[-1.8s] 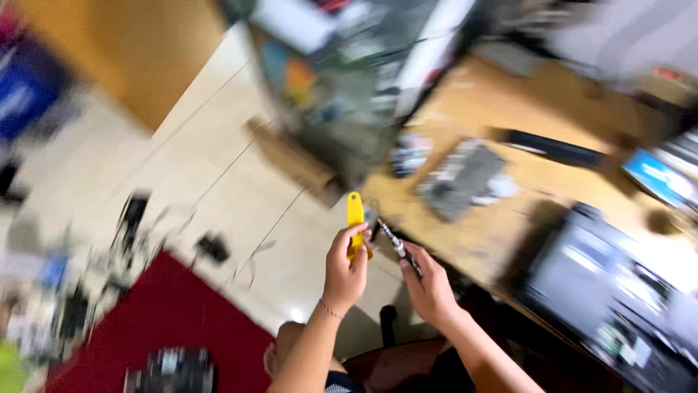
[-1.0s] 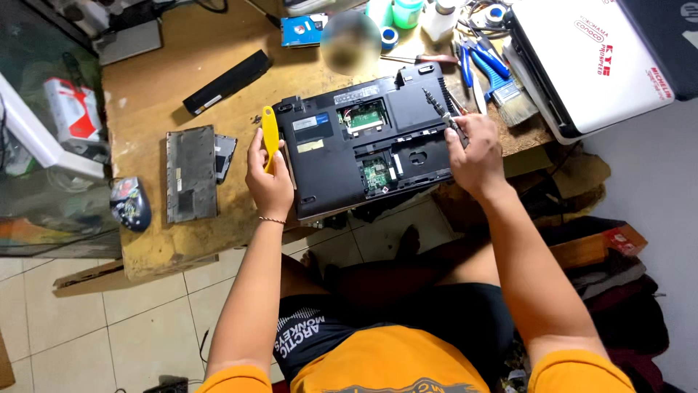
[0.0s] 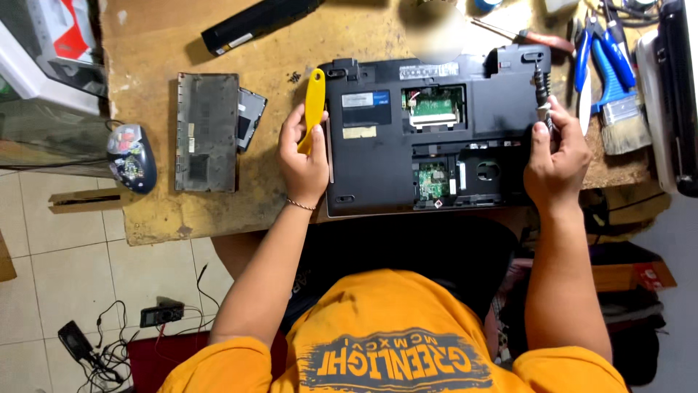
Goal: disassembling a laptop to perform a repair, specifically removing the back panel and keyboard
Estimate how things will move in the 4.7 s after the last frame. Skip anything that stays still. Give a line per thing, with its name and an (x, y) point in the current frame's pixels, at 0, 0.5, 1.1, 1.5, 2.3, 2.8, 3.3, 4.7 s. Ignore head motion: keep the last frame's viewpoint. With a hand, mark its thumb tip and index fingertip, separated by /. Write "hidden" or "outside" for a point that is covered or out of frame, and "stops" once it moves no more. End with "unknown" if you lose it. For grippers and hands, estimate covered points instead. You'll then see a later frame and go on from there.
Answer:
yellow plastic scraper: (314, 109) (316, 110) (314, 113) (308, 108) (244, 122) (529, 155) (619, 90) (616, 96)
silver and black precision screwdriver: (543, 107) (538, 112) (530, 119) (523, 117) (533, 104) (554, 163) (602, 110) (551, 122)
left hand: (315, 127)/(305, 106) (318, 126)/(308, 106) (319, 129)/(308, 108) (312, 124)/(300, 104) (249, 141)/(229, 128) (522, 184)/(520, 136) (351, 144)/(338, 116) (346, 147)/(334, 118)
right hand: (543, 126)/(547, 109) (536, 129)/(541, 117) (528, 137)/(537, 127) (521, 133)/(532, 122) (529, 122)/(542, 110) (542, 162)/(529, 174) (590, 115)/(596, 129) (535, 115)/(550, 130)

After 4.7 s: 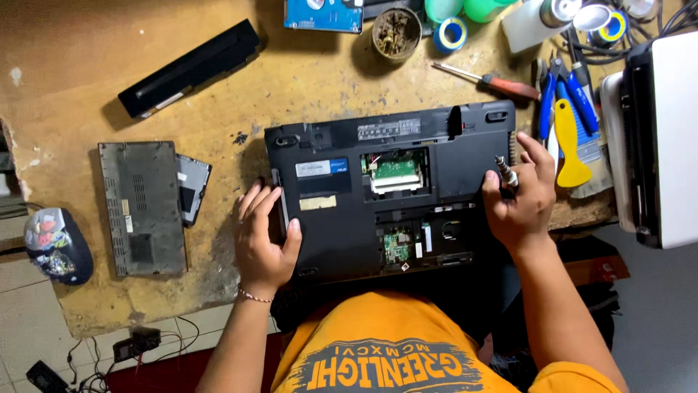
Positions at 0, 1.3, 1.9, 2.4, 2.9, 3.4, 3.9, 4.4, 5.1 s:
silver and black precision screwdriver: (508, 177) (508, 166) (495, 179) (518, 217) (504, 222) (488, 224) (481, 228) (478, 224) (476, 219)
left hand: (296, 220)/(279, 189) (295, 342)/(294, 340) (344, 286)/(347, 271) (391, 221)/(383, 181) (391, 219)/(383, 183) (392, 218)/(383, 182) (388, 214)/(382, 183) (379, 206)/(379, 180) (369, 200)/(373, 175)
right hand: (491, 171)/(507, 183) (492, 165)/(506, 177) (512, 205)/(511, 176) (518, 222)/(533, 215) (509, 222)/(525, 223) (497, 230)/(493, 215) (497, 238)/(513, 235) (485, 242)/(470, 194) (502, 229)/(472, 189)

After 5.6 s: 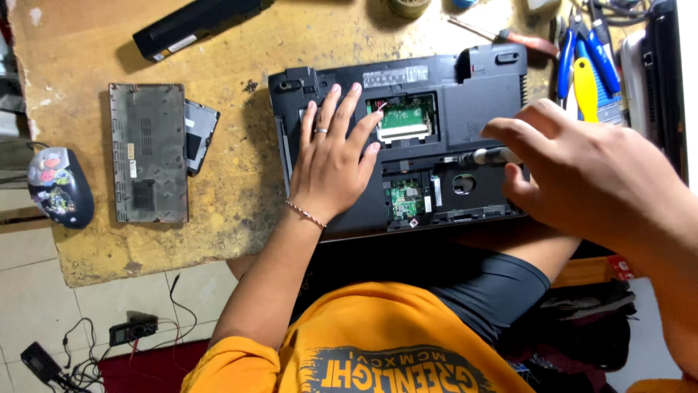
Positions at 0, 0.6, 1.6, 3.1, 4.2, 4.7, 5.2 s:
silver and black precision screwdriver: (487, 156) (498, 155) (526, 157) (553, 156) (536, 157) stops
left hand: (375, 144)/(380, 116) (380, 154)/(384, 138) (248, 133)/(247, 133) (290, 133)/(289, 128) (473, 175)/(482, 140) (479, 167)/(482, 144) (478, 168)/(482, 144)
right hand: (520, 168)/(498, 128) (510, 164)/(518, 141) (541, 167)/(559, 149) (555, 163)/(586, 153) (549, 159)/(534, 136) (559, 162)/(538, 123) (556, 175)/(544, 126)

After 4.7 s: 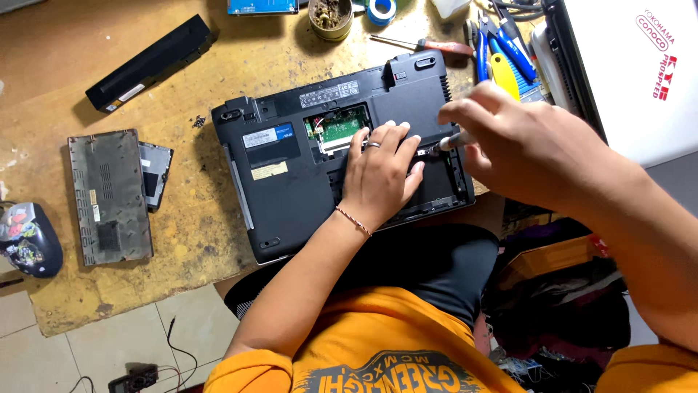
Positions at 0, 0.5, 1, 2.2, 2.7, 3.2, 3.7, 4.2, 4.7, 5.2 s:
silver and black precision screwdriver: (454, 141) (457, 143) (467, 143) (479, 138) (465, 139) (482, 139) (486, 136) stops
left hand: (419, 163)/(417, 141) (419, 165)/(417, 142) (421, 163)/(420, 145) (216, 184)/(217, 177) (214, 184)/(215, 177) (202, 184)/(202, 176) (195, 188)/(188, 173) (237, 182)/(238, 173) (340, 190)/(340, 180) (346, 193)/(347, 184)
right hand: (472, 146)/(445, 114) (474, 158)/(453, 117) (484, 142)/(493, 133) (479, 133)/(523, 131) (497, 142)/(482, 136) (494, 149)/(469, 108) (486, 151)/(481, 99) (482, 141)/(496, 96) (481, 139)/(492, 95) (492, 140)/(496, 116)

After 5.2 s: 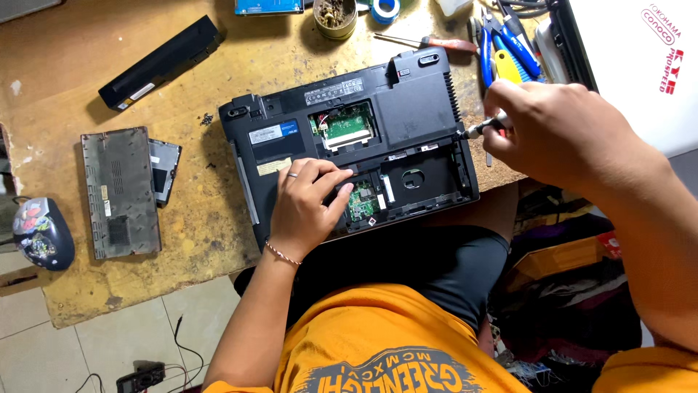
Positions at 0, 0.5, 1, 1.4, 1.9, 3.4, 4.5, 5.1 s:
silver and black precision screwdriver: (489, 127) (488, 152) (508, 155) (503, 158) (484, 161) (560, 170) (479, 189) (431, 198)
left hand: (349, 186)/(349, 177) (390, 195)/(395, 176) (257, 159)/(255, 159) (196, 170)/(197, 163) (199, 166)/(199, 158) (446, 163)/(445, 172) (394, 203)/(392, 188) (362, 234)/(359, 206)
right hand: (493, 132)/(498, 108) (494, 160)/(510, 137) (518, 164)/(535, 138) (506, 160)/(524, 146) (486, 166)/(512, 151) (571, 165)/(579, 170) (485, 183)/(499, 180) (431, 191)/(438, 189)

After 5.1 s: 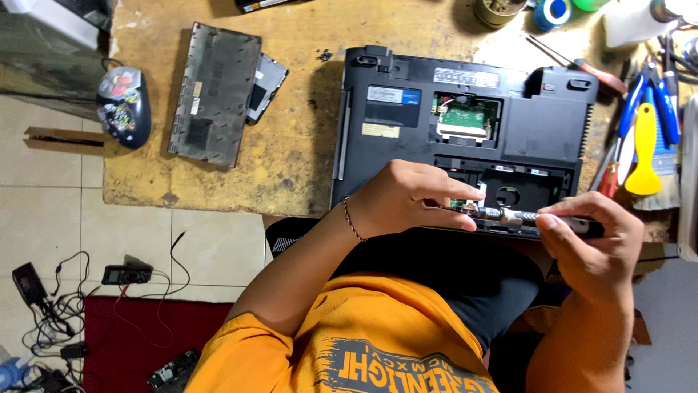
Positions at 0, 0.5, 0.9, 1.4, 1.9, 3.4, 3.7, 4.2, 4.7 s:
silver and black precision screwdriver: (534, 221) (535, 201) (557, 217) (586, 237) (635, 270) (592, 247) (598, 245) (616, 242) (609, 238)
left hand: (466, 229)/(479, 201) (463, 191)/(468, 181) (501, 199)/(509, 189) (528, 210)/(532, 210) (574, 231)/(580, 225) (523, 228)/(525, 229) (521, 226)/(524, 229) (473, 223)/(484, 208) (427, 185)/(428, 170)
right hand: (539, 213)/(545, 214) (547, 198)/(552, 204) (569, 217)/(581, 220) (594, 238)/(611, 242) (641, 273)/(661, 280) (603, 255)/(648, 279) (602, 258)/(632, 263) (625, 267)/(625, 215) (623, 263)/(616, 211)

